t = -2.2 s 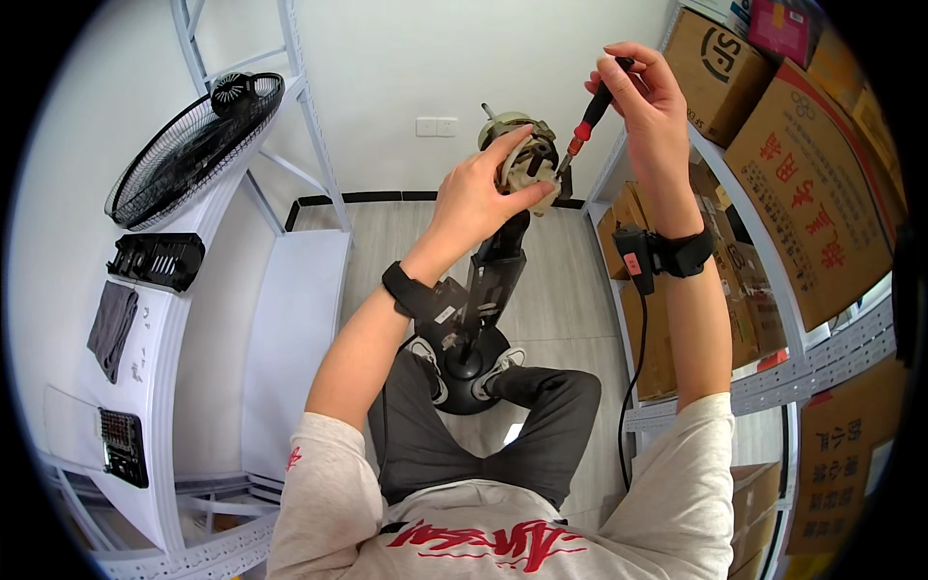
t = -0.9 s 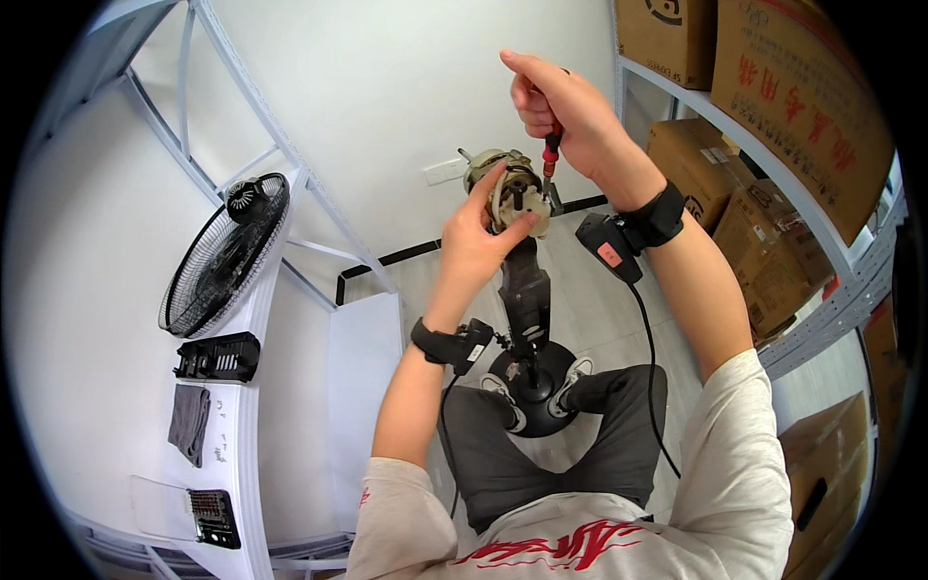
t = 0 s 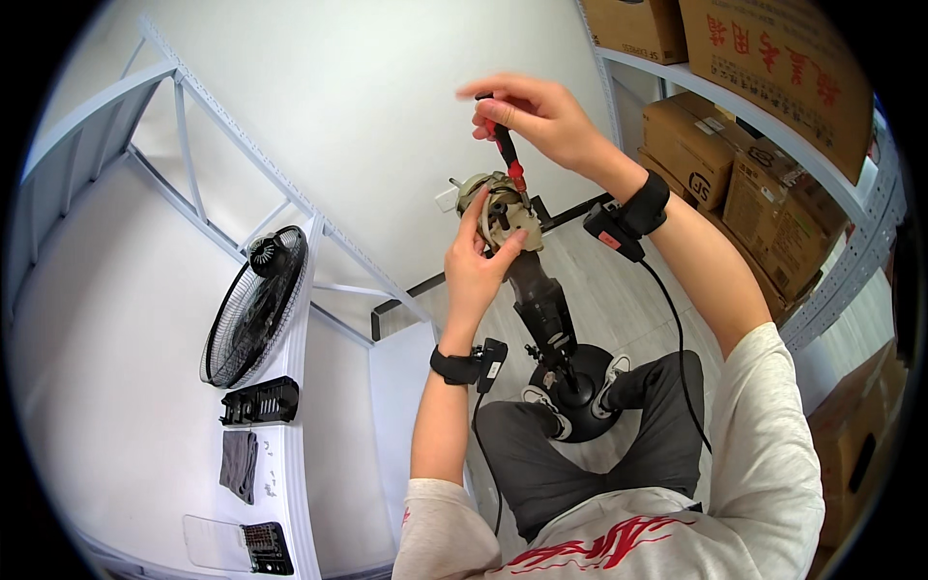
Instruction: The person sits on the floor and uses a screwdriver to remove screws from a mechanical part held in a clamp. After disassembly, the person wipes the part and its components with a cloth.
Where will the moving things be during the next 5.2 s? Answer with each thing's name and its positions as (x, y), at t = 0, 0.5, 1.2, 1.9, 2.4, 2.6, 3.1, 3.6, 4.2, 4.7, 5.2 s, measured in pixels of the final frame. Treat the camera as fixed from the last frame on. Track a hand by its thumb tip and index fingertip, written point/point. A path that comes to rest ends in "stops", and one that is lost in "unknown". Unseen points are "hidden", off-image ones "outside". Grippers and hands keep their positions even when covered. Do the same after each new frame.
right hand: (479, 112)/(462, 103) (486, 134)/(471, 96) (503, 141)/(477, 97) (494, 153)/(467, 110) (504, 142)/(479, 96) (498, 152)/(474, 106) (495, 160)/(468, 116) (503, 156)/(469, 117) (504, 137)/(476, 97) (506, 141)/(478, 97) (499, 146)/(475, 103)

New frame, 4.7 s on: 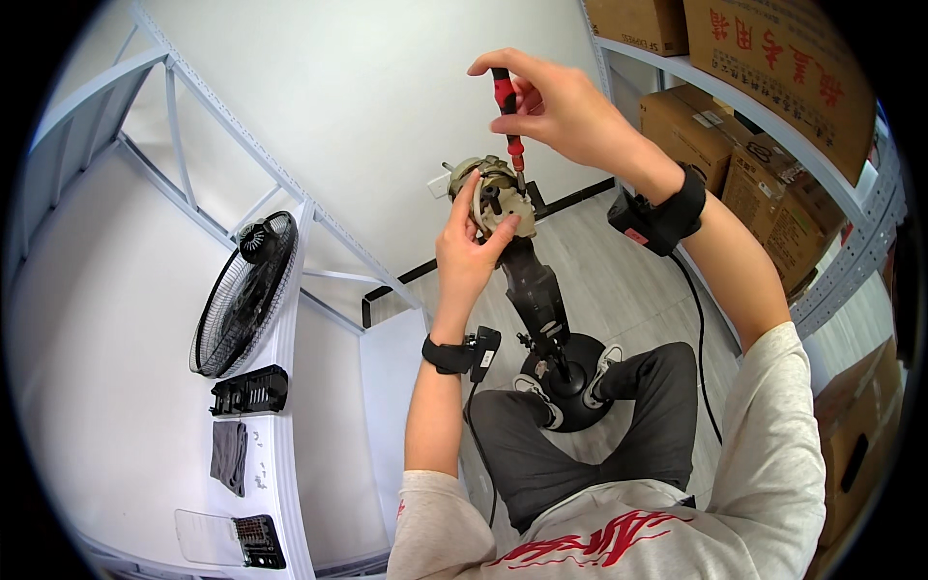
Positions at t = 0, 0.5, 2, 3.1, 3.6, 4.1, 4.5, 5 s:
red and black screwdriver: (510, 126) (513, 127) (514, 126) (524, 120) (555, 111) (566, 127) (568, 133) (566, 139)
left hand: (516, 220)/(476, 174) (516, 220)/(478, 175) (516, 219)/(476, 173) (508, 207)/(486, 173) (515, 199)/(511, 181) (507, 196)/(515, 189) (505, 194)/(511, 187) (503, 172)/(495, 170)
right hand: (505, 122)/(476, 76) (497, 126)/(473, 82) (497, 119)/(477, 75) (524, 116)/(497, 68) (557, 101)/(536, 52) (566, 118)/(544, 65) (564, 126)/(541, 67) (559, 133)/(550, 78)

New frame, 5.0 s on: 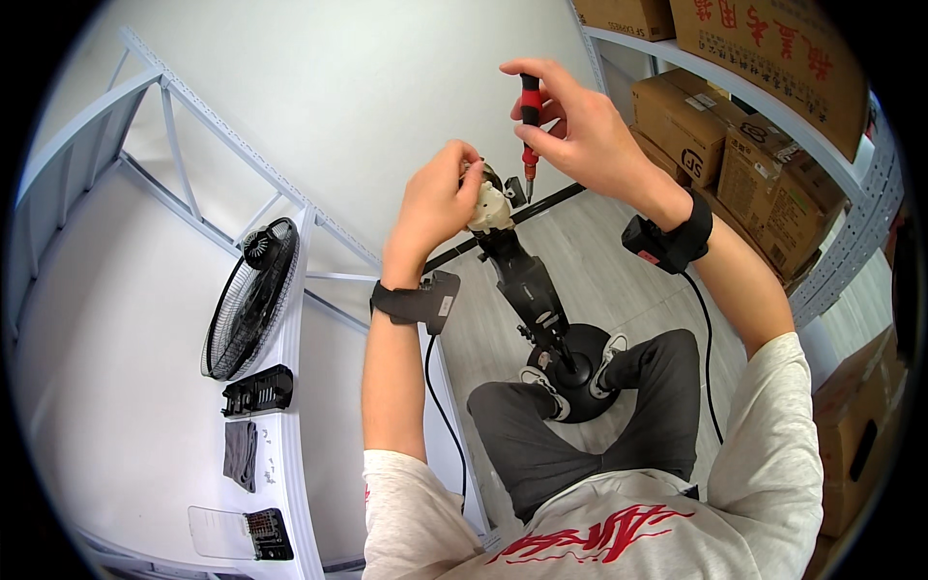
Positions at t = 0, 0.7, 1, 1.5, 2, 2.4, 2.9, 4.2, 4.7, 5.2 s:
red and black screwdriver: (531, 132) (552, 154) (559, 198) (507, 215) (502, 216) (512, 211) (516, 218) (585, 242) (573, 247) (563, 236)
left hand: (480, 169)/(473, 168) (427, 266)/(427, 264) (442, 262)/(445, 262) (475, 243)/(464, 232) (466, 227)/(458, 228) (465, 229)/(456, 228) (468, 232)/(458, 230) (460, 233)/(419, 189) (454, 226)/(425, 196) (466, 233)/(433, 164)
right hand: (524, 127)/(510, 74) (551, 150)/(554, 116) (551, 199)/(544, 153) (499, 235)/(495, 194) (509, 218)/(498, 198) (512, 221)/(503, 200) (512, 223)/(501, 203) (554, 245)/(566, 245) (568, 256)/(573, 237) (563, 249)/(561, 228)

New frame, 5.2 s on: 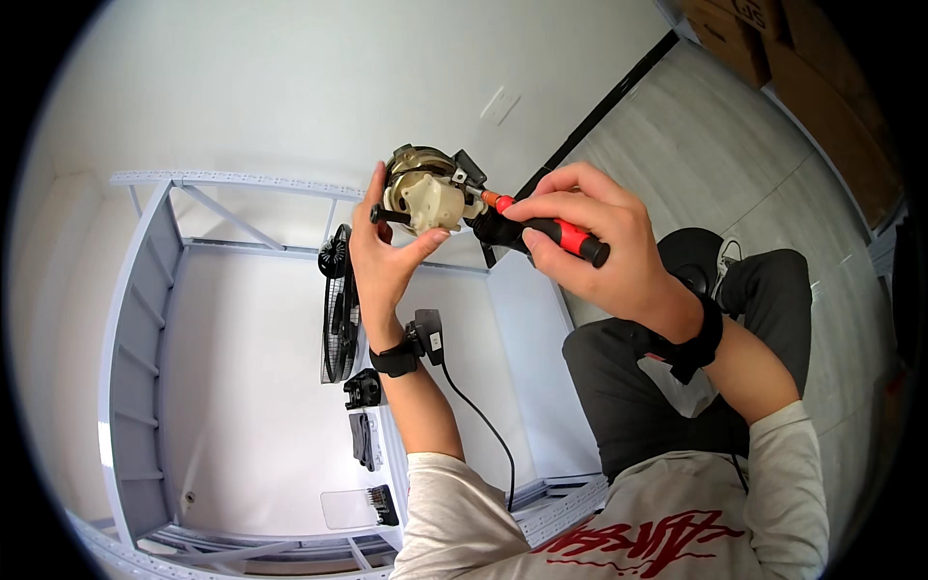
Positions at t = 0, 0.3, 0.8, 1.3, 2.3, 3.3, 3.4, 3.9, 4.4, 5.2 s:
red and black screwdriver: (534, 222) (526, 222) (519, 222) (516, 228) (510, 213) (514, 209) (507, 211) (509, 214) (512, 206) (513, 207)
left hand: (447, 231)/(385, 168) (449, 227)/(394, 171) (447, 228)/(395, 170) (455, 229)/(398, 171) (468, 211)/(405, 161) (457, 219)/(403, 164) (456, 221)/(403, 165) (453, 217)/(402, 166) stops
right hand: (541, 238)/(522, 214) (531, 238)/(516, 213) (535, 242)/(507, 226) (497, 260)/(498, 225) (510, 203)/(531, 203) (540, 234)/(556, 227) (535, 236)/(549, 231) (509, 245)/(529, 219) (541, 232)/(550, 218) (551, 232)/(554, 220)

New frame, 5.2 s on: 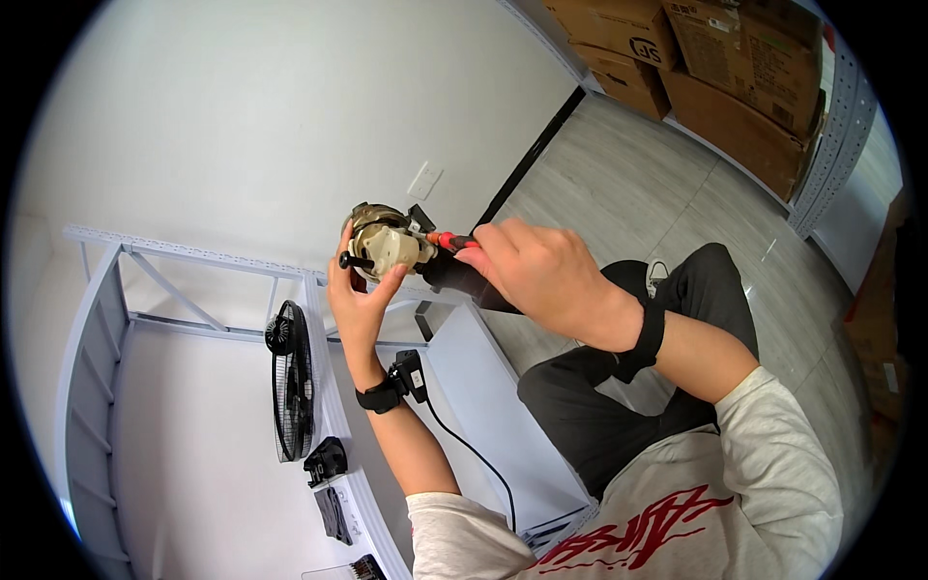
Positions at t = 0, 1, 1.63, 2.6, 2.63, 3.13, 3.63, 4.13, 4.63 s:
red and black screwdriver: (461, 244) (463, 243) (462, 243) (461, 243) (462, 240) (464, 238) (467, 240) (471, 211) (505, 177)
left hand: (403, 265)/(357, 225) (402, 266)/(353, 226) (400, 269)/(352, 228) (399, 271)/(351, 231) (400, 270)/(351, 230) (399, 269)/(351, 229) (398, 267)/(347, 229) (397, 271)/(340, 237) (403, 246)/(387, 218)
right hand: (495, 260)/(497, 249) (504, 253)/(486, 240) (493, 264)/(476, 252) (487, 259)/(486, 243) (484, 259)/(483, 242) (496, 261)/(484, 248) (509, 263)/(490, 252) (506, 222)/(499, 209) (532, 182)/(513, 198)

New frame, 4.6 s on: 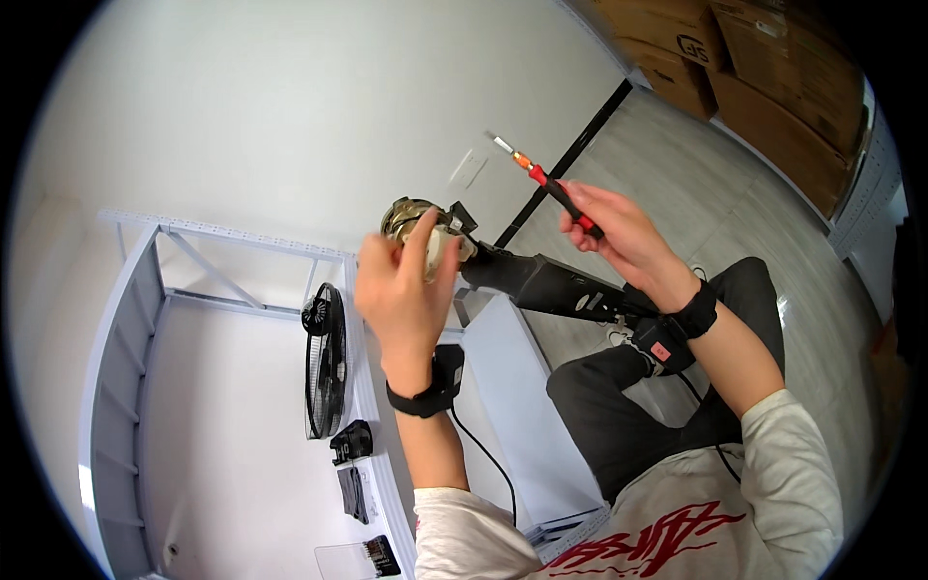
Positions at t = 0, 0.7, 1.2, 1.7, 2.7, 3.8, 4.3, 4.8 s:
red and black screwdriver: (545, 181) (477, 188) (447, 189) (537, 186) (491, 319) (494, 350) (506, 338) (505, 344)
small black capacitor block: (461, 217) (413, 184) (435, 196) (459, 222) (456, 222) hidden hidden hidden
left hand: (440, 247)/(424, 220) (427, 186)/(395, 195) (449, 200)/(411, 199) (451, 212)/(421, 198) (488, 339)/(506, 342) (369, 512)/(376, 509) (365, 530)/(371, 526) (383, 538)/(383, 535)
right hand: (572, 189)/(553, 203) (462, 223)/(471, 232) (450, 228)/(464, 238) (510, 212)/(519, 221) (500, 340)/(500, 330) (499, 368)/(503, 366) (510, 356)/(516, 355) (511, 362)/(518, 360)

